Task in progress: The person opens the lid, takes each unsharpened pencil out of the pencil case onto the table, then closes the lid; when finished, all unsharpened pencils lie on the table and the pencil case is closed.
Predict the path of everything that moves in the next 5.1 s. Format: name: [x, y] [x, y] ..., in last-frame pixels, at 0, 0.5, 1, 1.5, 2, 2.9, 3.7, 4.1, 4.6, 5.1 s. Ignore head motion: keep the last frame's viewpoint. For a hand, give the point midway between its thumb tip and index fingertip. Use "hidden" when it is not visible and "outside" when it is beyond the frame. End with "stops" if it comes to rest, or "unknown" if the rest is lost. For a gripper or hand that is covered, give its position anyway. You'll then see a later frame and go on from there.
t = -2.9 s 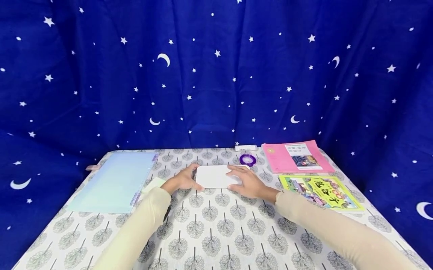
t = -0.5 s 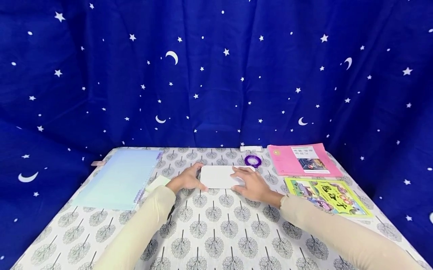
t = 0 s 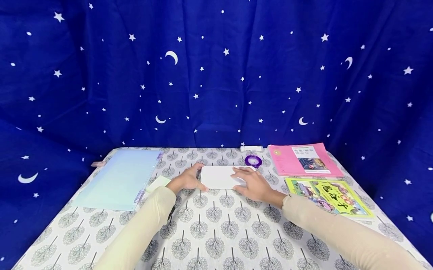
right hand: [239, 182] [239, 182] [239, 181] [244, 177] [258, 175] [256, 172] stops

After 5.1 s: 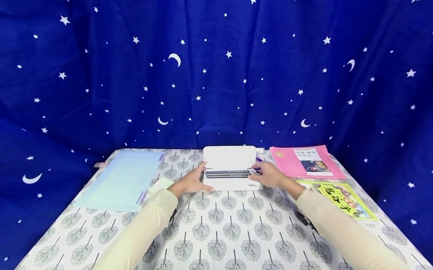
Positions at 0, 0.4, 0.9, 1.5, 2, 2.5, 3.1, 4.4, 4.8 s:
black-and-white striped pencil: hidden hidden hidden [228, 174] [227, 173] [229, 174] [230, 173] [237, 183] [238, 190]
right hand: [256, 172] [256, 173] [252, 175] [252, 176] [251, 175] [252, 173] [252, 171] [260, 182] [262, 188]

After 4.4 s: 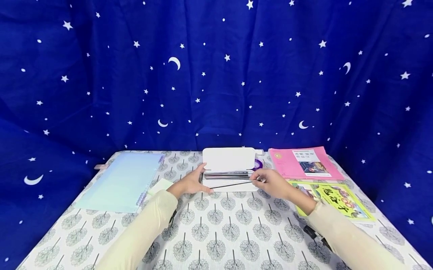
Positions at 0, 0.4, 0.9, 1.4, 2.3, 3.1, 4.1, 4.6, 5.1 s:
black-and-white striped pencil: [236, 184] [237, 191] [234, 196] stops
right hand: [259, 182] [260, 189] [257, 195] [257, 199] [257, 202] [258, 198] [251, 175] stops

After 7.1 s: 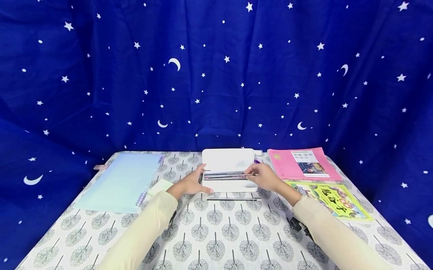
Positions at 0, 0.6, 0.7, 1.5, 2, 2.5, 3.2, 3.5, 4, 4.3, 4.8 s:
black-and-white striped pencil: [231, 176] [238, 185] [240, 188] [237, 204] [235, 202] stops
right hand: [253, 176] [262, 185] [262, 188] [259, 204] [259, 205] [259, 202] [257, 201] [258, 200] [256, 192] [254, 186] [249, 178]

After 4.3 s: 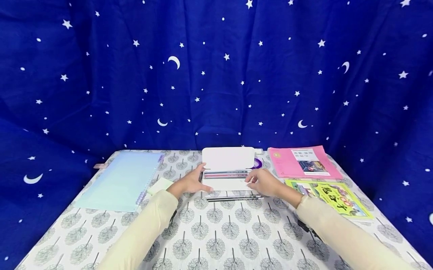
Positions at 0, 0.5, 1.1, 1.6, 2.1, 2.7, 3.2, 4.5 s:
right hand: [254, 184] [249, 177] [247, 175] [246, 176] [247, 177] [247, 180] [248, 180] [252, 177]

